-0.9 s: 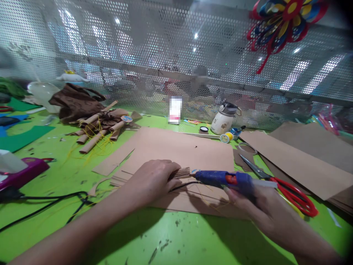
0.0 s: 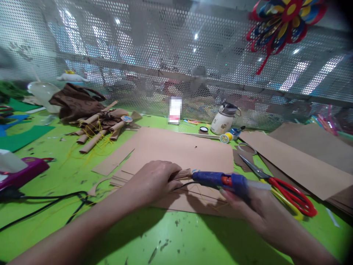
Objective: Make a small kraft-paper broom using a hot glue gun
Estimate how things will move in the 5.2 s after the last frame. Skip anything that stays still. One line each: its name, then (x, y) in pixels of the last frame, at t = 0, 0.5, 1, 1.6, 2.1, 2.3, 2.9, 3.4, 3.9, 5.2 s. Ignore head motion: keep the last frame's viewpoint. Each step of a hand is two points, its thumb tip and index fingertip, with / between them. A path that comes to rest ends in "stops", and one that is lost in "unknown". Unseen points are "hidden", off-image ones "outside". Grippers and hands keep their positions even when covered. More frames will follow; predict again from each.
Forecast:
blue hot glue gun: (223, 182) (223, 182) (225, 181) (231, 179) (226, 182) (226, 182) (228, 179) (226, 180) (227, 180) (229, 172)
right hand: (225, 193)/(226, 200) (226, 194)/(225, 200) (228, 194)/(231, 202) (233, 192)/(236, 201) (229, 192)/(230, 201) (229, 193)/(231, 202) (230, 191)/(233, 202) (229, 193)/(229, 201) (229, 192)/(232, 201) (230, 182)/(230, 190)

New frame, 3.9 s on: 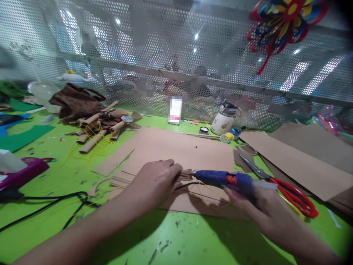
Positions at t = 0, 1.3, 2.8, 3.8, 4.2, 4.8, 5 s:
blue hot glue gun: (228, 180) (230, 173) (236, 169) (223, 166) (225, 156) (210, 160) (218, 158)
bundle of kraft paper strips: (184, 174) (185, 175) (176, 159) (175, 159) (177, 161) (178, 163) (180, 165)
left hand: (182, 180)/(177, 179) (183, 179)/(175, 180) (177, 163)/(174, 168) (176, 166)/(170, 170) (182, 168)/(177, 170) (186, 171)/(179, 173) (185, 172)/(175, 179)
right hand: (230, 193)/(233, 202) (231, 183)/(231, 191) (231, 184)/(220, 183) (216, 176)/(215, 176) (218, 164)/(221, 163) (209, 174)/(212, 163) (215, 168)/(216, 161)

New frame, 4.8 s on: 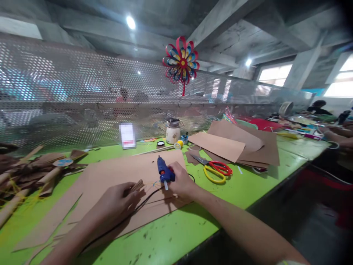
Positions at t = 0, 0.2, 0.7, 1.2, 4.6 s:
left hand: (144, 189)/(141, 194) (142, 190)/(137, 202) (140, 193)/(135, 203) stops
right hand: (166, 182)/(166, 172) (170, 175)/(169, 169) (168, 170)/(168, 164) (168, 173)/(169, 166) (206, 146)/(205, 143)

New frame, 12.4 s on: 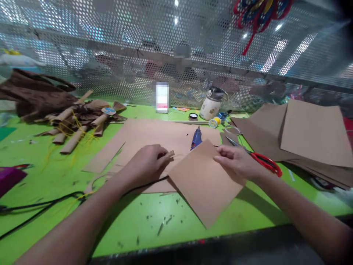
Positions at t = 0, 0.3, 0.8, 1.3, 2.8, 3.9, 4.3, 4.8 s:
blue hot glue gun: (197, 138) (197, 138) (197, 138) (196, 143) (233, 119) (202, 147) stops
bundle of kraft paper strips: (169, 155) (170, 156) (167, 152) (173, 152) (173, 148) (170, 145) stops
small kraft paper sheet: (206, 181) (191, 191) (198, 204) (192, 204) stops
left hand: (173, 157)/(166, 165) (176, 157)/(167, 166) (173, 152)/(164, 161) (177, 153)/(171, 159) (176, 152)/(171, 156) (170, 148)/(169, 151) stops
right hand: (213, 159)/(215, 161) (196, 167)/(205, 169) (186, 168)/(194, 173) (193, 156)/(192, 158) (230, 124)/(223, 128) (200, 158)/(201, 160) (201, 157)/(203, 163) (202, 157)/(205, 165)

